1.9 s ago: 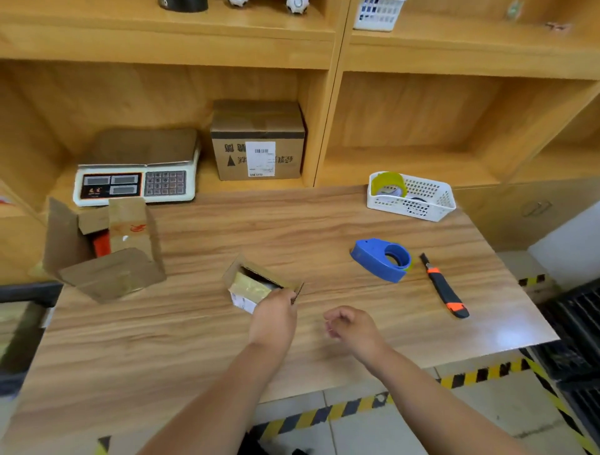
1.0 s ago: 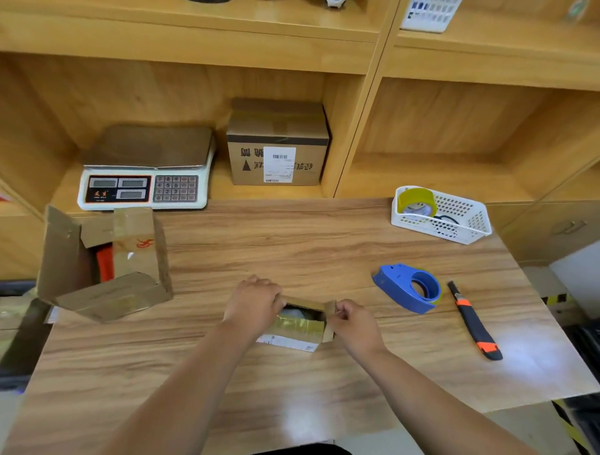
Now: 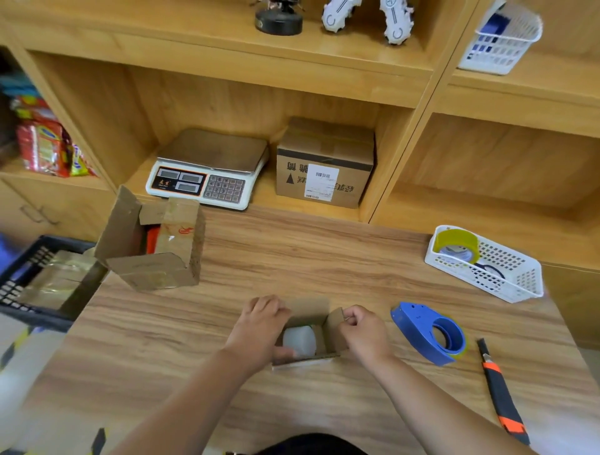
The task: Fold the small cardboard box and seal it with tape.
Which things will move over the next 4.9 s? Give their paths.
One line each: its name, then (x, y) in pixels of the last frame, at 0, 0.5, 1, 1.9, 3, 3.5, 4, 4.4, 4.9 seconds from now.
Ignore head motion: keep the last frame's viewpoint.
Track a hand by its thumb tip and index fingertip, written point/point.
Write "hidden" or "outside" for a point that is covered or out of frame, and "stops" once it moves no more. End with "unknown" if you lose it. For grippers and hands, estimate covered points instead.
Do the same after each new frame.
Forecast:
blue tape dispenser: (427, 332) (427, 332) (427, 332) (427, 332) (427, 332) (427, 332) (424, 324) (422, 326) (386, 306)
left hand: (299, 348)/(292, 306) (299, 345)/(284, 294) (293, 366)/(277, 333) (301, 365)/(285, 323) (280, 341)/(283, 325) (288, 346)/(284, 321) (288, 335)/(291, 311) (284, 338)/(290, 313) (282, 328)/(290, 304)
right hand: (343, 327)/(337, 325) (315, 330)/(319, 334) (304, 344)/(316, 298) (299, 350)/(315, 294) (317, 337)/(314, 321) (335, 338)/(336, 312) (417, 337)/(438, 316) (436, 342)/(434, 321) (402, 290)/(403, 299)

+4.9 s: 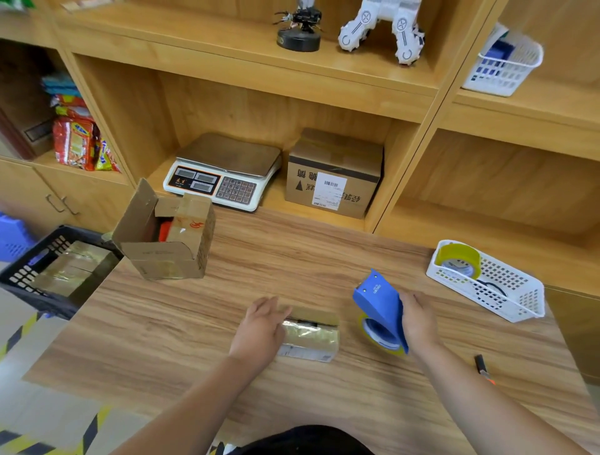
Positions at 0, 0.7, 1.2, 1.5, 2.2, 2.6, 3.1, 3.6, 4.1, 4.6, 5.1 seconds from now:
blue tape dispenser: (382, 311) (352, 306) (343, 305) (335, 299) (331, 303) (341, 312) (343, 314) (336, 318) (332, 321) stops
left hand: (279, 321)/(288, 301) (316, 284)/(329, 286) (308, 290)/(306, 284) (292, 280)/(290, 279) (253, 288)/(254, 287) (245, 305)/(245, 304) (254, 308)/(254, 307) (252, 313)/(253, 311) (253, 316)/(253, 315) (266, 323)/(267, 326) (268, 320)/(270, 322)
right hand: (399, 294)/(398, 303) (368, 275)/(367, 290) (356, 279)/(358, 288) (336, 292)/(345, 281) (340, 335)/(345, 300) (355, 339)/(356, 311) (359, 338)/(361, 312) (353, 339)/(355, 315) (349, 340)/(349, 318) stops

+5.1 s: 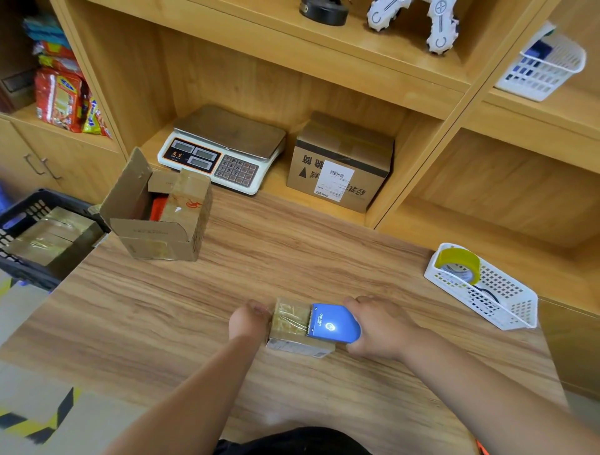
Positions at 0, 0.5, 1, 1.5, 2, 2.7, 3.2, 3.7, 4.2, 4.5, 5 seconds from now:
small cardboard box: (300, 330) (300, 332) (305, 335) (307, 332) (311, 335) (312, 334) (306, 329) (308, 338) (307, 343) (306, 341) (312, 337)
blue tape dispenser: (334, 323) (334, 325) (335, 325) (343, 324) (381, 333) (364, 338) (379, 334) (357, 325) (343, 329) (353, 328) (389, 345)
left hand: (264, 312)/(267, 314) (276, 303)/(281, 304) (307, 355)/(301, 283) (319, 347)/(314, 287) (315, 350)/(316, 292) (319, 350)/(316, 293) (345, 350)/(337, 301) (304, 357)/(305, 299) (311, 356)/(313, 299) stops
right hand: (349, 341)/(349, 317) (349, 345)/(352, 320) (350, 342)/(353, 319) (356, 345)/(356, 318) (396, 359)/(396, 334) (378, 358)/(383, 338) (393, 355)/(393, 331) (367, 350)/(368, 320) (355, 355)/(358, 326) (365, 357)/(363, 324) (399, 371)/(396, 341)

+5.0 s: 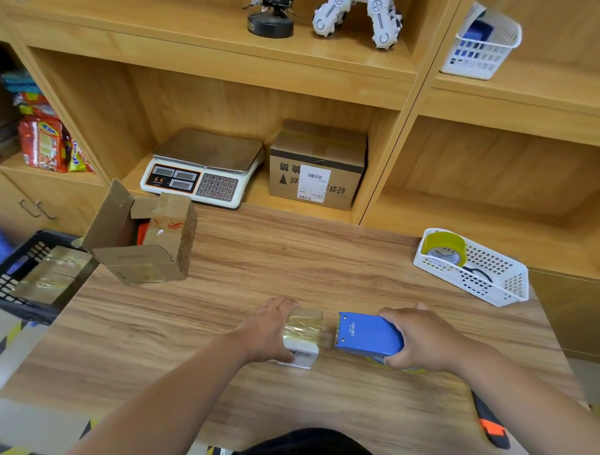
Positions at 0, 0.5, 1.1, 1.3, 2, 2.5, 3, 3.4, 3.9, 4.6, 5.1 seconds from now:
small cardboard box: (300, 338) (302, 338) (309, 338) (301, 346) (294, 354) (296, 345) (299, 345) (299, 344) (303, 344) (318, 334) (289, 336)
blue tape dispenser: (369, 335) (353, 342) (354, 326) (328, 330) (297, 333) (354, 344) (392, 344) (383, 349) (357, 350) (362, 336) (330, 330)
left hand: (296, 356)/(299, 300) (298, 357)/(300, 301) (309, 350)/(311, 293) (288, 361)/(293, 304) (278, 362)/(275, 306) (276, 364)/(281, 308) (279, 362)/(284, 307) (280, 364)/(282, 307) (286, 361)/(284, 304) (321, 345)/(326, 297) (275, 352)/(285, 298)
right hand: (380, 358)/(377, 330) (365, 362)/(368, 338) (362, 353)/(364, 322) (339, 356)/(342, 327) (316, 355)/(320, 327) (368, 368)/(369, 341) (403, 368)/(396, 338) (399, 369)/(392, 341) (374, 369)/(372, 342) (374, 357)/(372, 323) (340, 354)/(343, 322)

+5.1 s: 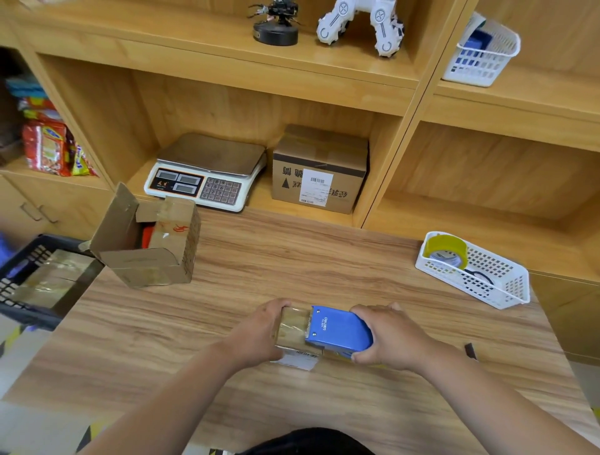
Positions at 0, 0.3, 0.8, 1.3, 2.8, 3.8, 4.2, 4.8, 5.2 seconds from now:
small cardboard box: (296, 338) (302, 347) (309, 338) (313, 337) (307, 333) (305, 346) (303, 344) (315, 344) (314, 342)
blue tape dispenser: (338, 331) (335, 330) (351, 333) (395, 345) (364, 344) (393, 323) (401, 333) stops
left hand: (283, 354)/(293, 300) (317, 360)/(312, 301) (319, 360)/(315, 303) (323, 358)/(317, 299) (346, 320)/(344, 315) (333, 320)/(339, 323) (329, 320)/(337, 319) (316, 313)/(310, 307) (314, 312)/(311, 309)
right hand: (348, 355)/(351, 324) (347, 354)/(348, 325) (364, 358)/(362, 329) (411, 367)/(405, 339) (384, 367)/(389, 337) (387, 336)/(394, 329) (348, 318)/(358, 330) (339, 328)/(342, 339) (330, 330)/(330, 336)

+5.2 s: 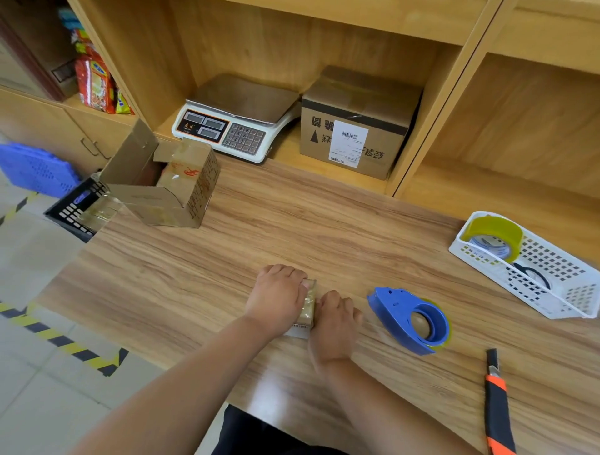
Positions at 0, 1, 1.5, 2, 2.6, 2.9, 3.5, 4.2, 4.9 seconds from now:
small cardboard box: (300, 310) (288, 306) (288, 307) (283, 307) (279, 305) (278, 307) (275, 305) (279, 282) (270, 294)
left hand: (303, 279)/(305, 275) (299, 313)/(291, 262) (292, 292)/(290, 273) (282, 276)/(293, 281) (283, 290)/(288, 274) (278, 277)/(286, 272) (259, 265)/(270, 257) (275, 288)/(256, 258) (265, 327)/(266, 249)
right hand: (321, 301)/(320, 308) (287, 306)/(305, 270) (298, 279)/(302, 285) (279, 295)/(301, 289) (281, 290)/(302, 290) (285, 284)/(303, 288) (277, 278)/(290, 270) (258, 307)/(307, 280) (254, 327)/(301, 256)

